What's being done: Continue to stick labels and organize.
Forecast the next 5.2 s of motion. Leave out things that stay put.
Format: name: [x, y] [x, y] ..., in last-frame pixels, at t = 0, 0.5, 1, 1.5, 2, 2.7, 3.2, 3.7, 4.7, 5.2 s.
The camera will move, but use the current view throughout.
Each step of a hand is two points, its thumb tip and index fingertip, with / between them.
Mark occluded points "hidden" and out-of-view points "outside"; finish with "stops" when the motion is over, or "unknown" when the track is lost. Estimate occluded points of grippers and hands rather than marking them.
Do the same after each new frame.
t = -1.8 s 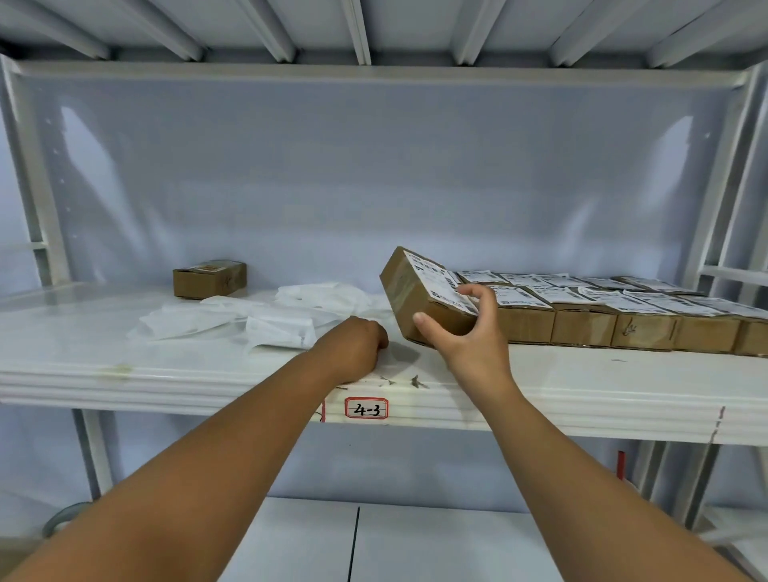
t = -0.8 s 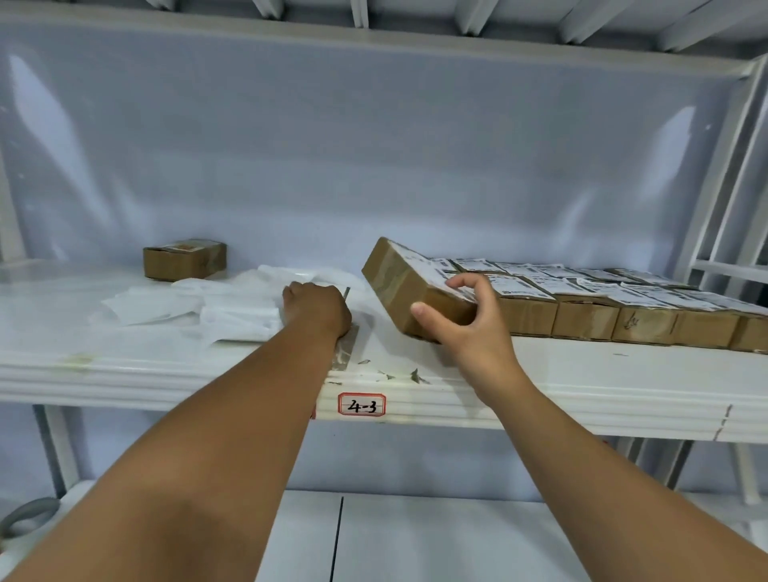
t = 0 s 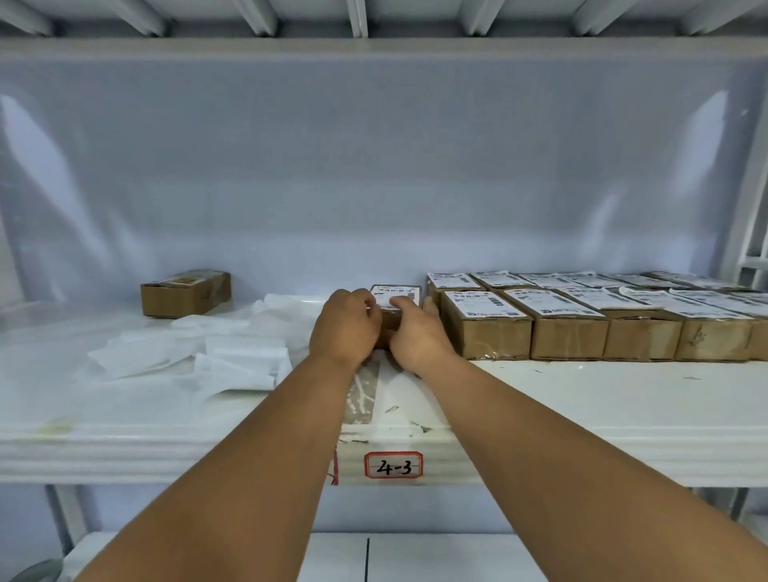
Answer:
cardboard box with white label: [394, 307] [398, 317] [415, 303] [423, 296] [426, 296] [408, 287] stops
cardboard box with yellow sticker: [186, 294] [186, 294] [186, 294] [186, 294] [186, 294] [186, 294] [198, 291] [197, 294] [355, 238] [408, 331]
left hand: [367, 300]/[371, 302] [379, 313]/[380, 295] [389, 336]/[402, 301] [402, 321]/[409, 298] [399, 310]/[404, 312] [205, 286]/[210, 294] [197, 290]/[176, 279] [194, 294]/[175, 278] [352, 312]/[323, 252] [242, 352]/[277, 327]
right hand: [393, 332]/[390, 297] [420, 325]/[416, 312] [474, 302]/[479, 313] [455, 301]/[468, 308] [444, 322]/[458, 323] [290, 281]/[279, 282] [271, 289]/[266, 304] [277, 296]/[274, 310] [346, 261]/[369, 241] [431, 303]/[448, 299]

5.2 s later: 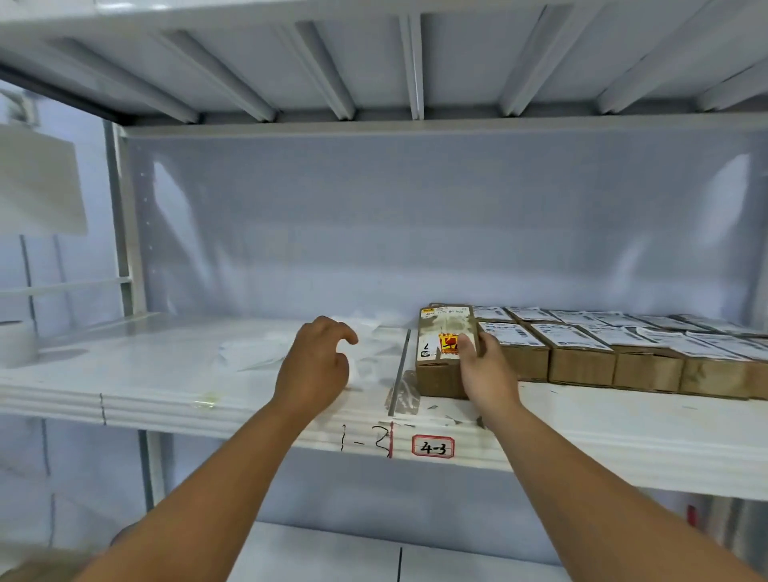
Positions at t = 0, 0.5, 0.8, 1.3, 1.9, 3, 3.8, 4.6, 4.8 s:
white barcode shipping label: [358, 370] [335, 374] [338, 377] [334, 375] [267, 323] [374, 352] [361, 353] [357, 365] [356, 369]
translucent label backing paper: [358, 370] [335, 374] [338, 377] [334, 375] [267, 323] [360, 338] [345, 346] [341, 358] [340, 361]
left hand: [328, 356]/[352, 340] [324, 376]/[332, 370] [325, 372]/[328, 375] [322, 366]/[320, 370] [257, 333]/[251, 324] [393, 386]/[371, 336] [335, 338]/[318, 327] [308, 345]/[296, 331] [304, 344]/[291, 331]
right hand: [465, 330]/[479, 327] [445, 340]/[466, 331] [366, 376]/[350, 371] [334, 393]/[334, 391] [332, 398]/[341, 379] [390, 352]/[388, 332] [386, 359]/[391, 322] [377, 356]/[381, 344] [368, 364]/[379, 352]

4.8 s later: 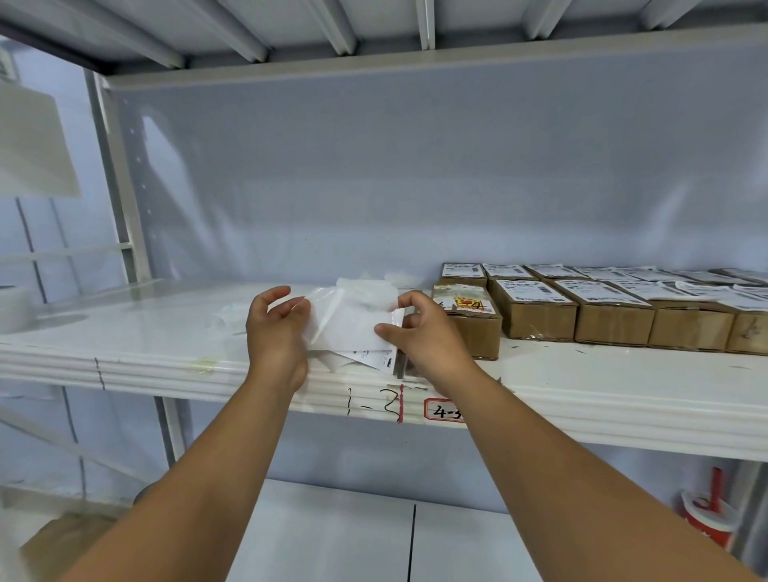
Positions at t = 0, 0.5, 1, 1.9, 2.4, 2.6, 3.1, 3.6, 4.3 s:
white barcode shipping label: [362, 329] [356, 331] [379, 343] [371, 336] [374, 329] [370, 324] [350, 335] [363, 336] [360, 340]
translucent label backing paper: [344, 320] [341, 322] [374, 339] [362, 334] [349, 325] [342, 324] [290, 325] [299, 338] [310, 353]
left hand: [305, 303]/[290, 289] [295, 306]/[277, 293] [371, 300]/[396, 271] [360, 301]/[369, 305] [334, 296]/[341, 294] [318, 294]/[326, 288] [296, 300]/[286, 301] [288, 322]/[301, 286] [326, 311]/[333, 314]
right hand: [375, 323]/[387, 310] [367, 327]/[386, 315] [395, 319]/[386, 316] [389, 310]/[389, 315] [401, 304]/[399, 313] [403, 305]/[400, 314] [401, 307]/[398, 314] [393, 325]/[394, 291] [393, 318]/[391, 323]

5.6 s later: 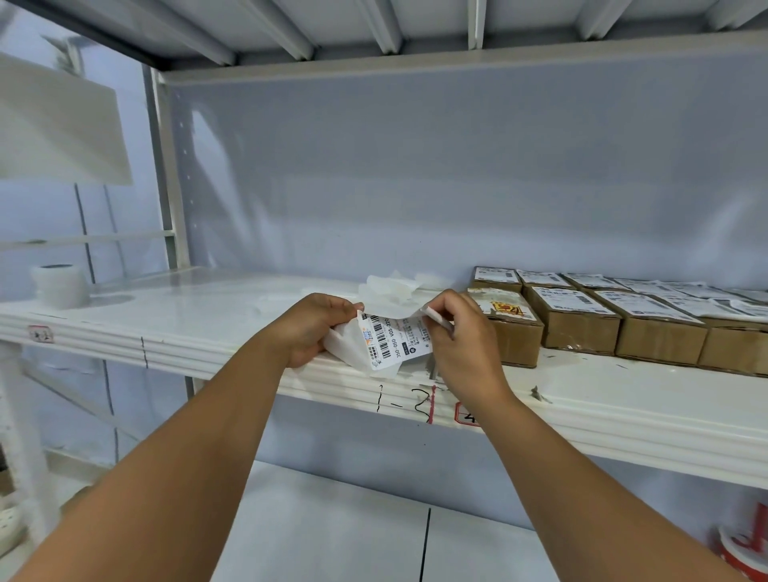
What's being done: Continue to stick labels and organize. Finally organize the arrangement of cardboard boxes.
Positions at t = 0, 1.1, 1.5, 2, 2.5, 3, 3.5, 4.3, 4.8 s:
white barcode shipping label: [395, 337] [389, 347] [388, 349] [387, 336] [377, 338] [376, 336] [376, 338] [377, 332] [368, 340]
translucent label backing paper: [347, 346] [334, 356] [332, 365] [335, 355] [329, 364] [335, 360] [334, 362] [332, 363] [323, 357]
left hand: [362, 310]/[365, 318] [378, 315]/[382, 327] [370, 323]/[369, 333] [366, 316]/[369, 328] [358, 282]/[371, 324] [366, 313]/[365, 322] [369, 317]/[367, 324] [355, 307]/[358, 317] [344, 296]/[345, 307]
right hand: [433, 322]/[421, 320] [424, 327]/[413, 325] [429, 340]/[416, 333] [419, 336]/[406, 329] [423, 333]/[396, 333] [415, 339]/[386, 337] [416, 341]/[386, 338] [412, 343]/[384, 339] [408, 356]/[378, 349]

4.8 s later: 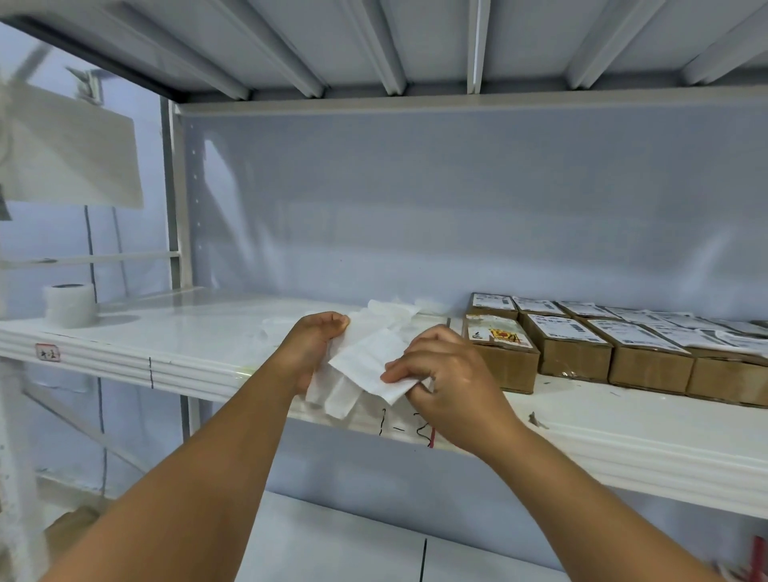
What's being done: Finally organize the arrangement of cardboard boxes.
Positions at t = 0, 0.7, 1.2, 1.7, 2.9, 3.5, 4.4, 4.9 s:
white barcode shipping label: [374, 365] [478, 314] [491, 314] [519, 306] [599, 289] [601, 308] [544, 292] [505, 306]
translucent label backing paper: [338, 382] [359, 313] [389, 344] stops
left hand: [349, 321]/[351, 331] [322, 313]/[325, 316] [394, 307]/[388, 291] [478, 296]/[453, 253] [548, 287]/[594, 280] [628, 319]/[633, 294] [511, 306]/[520, 301] [477, 320]/[487, 322]
right hand: [412, 380]/[384, 373] [495, 311]/[485, 299] [498, 320]/[498, 294] [548, 316]/[543, 283] [667, 244]/[644, 253] [598, 319]/[616, 314] [549, 297]/[547, 268] [520, 298]/[510, 287]

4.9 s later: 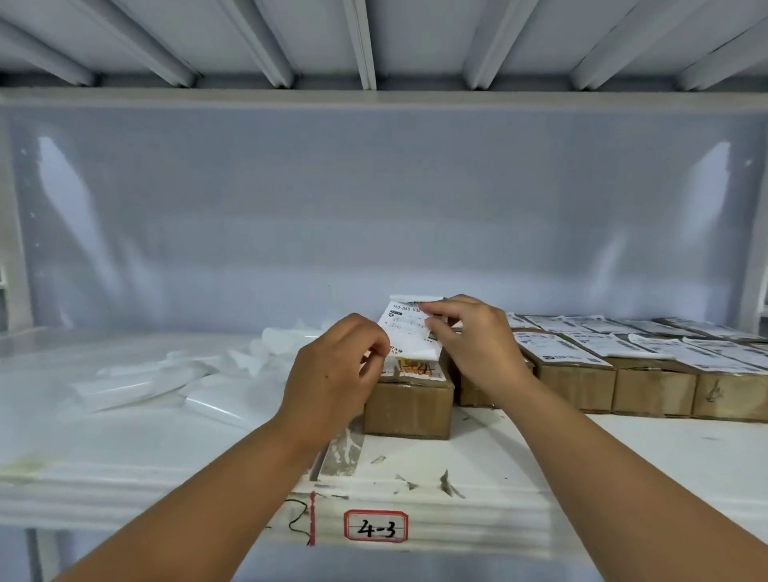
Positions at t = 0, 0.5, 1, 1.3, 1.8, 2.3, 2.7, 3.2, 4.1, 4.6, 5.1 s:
white barcode shipping label: [410, 329] [413, 333] [414, 339] [413, 344] [412, 343] [413, 346] [413, 349] [413, 359] [413, 365] [403, 361] [399, 359]
left hand: [374, 350]/[386, 352] [397, 353]/[402, 345] [396, 362]/[404, 359] [397, 366]/[409, 364] [404, 367]/[413, 368] [404, 368]/[416, 366] [407, 370]/[417, 369] [417, 385]/[414, 375] [444, 411]/[398, 389] [408, 392]/[403, 371] [402, 409]/[419, 377]
right hand: [429, 317]/[418, 304] [427, 319]/[419, 306] [416, 340]/[421, 310] [412, 347]/[419, 317] [409, 343]/[410, 315] [409, 348]/[404, 321] [408, 350]/[401, 329] [410, 347]/[396, 348] [417, 345]/[424, 367] [419, 347]/[410, 356] [414, 349]/[407, 355]

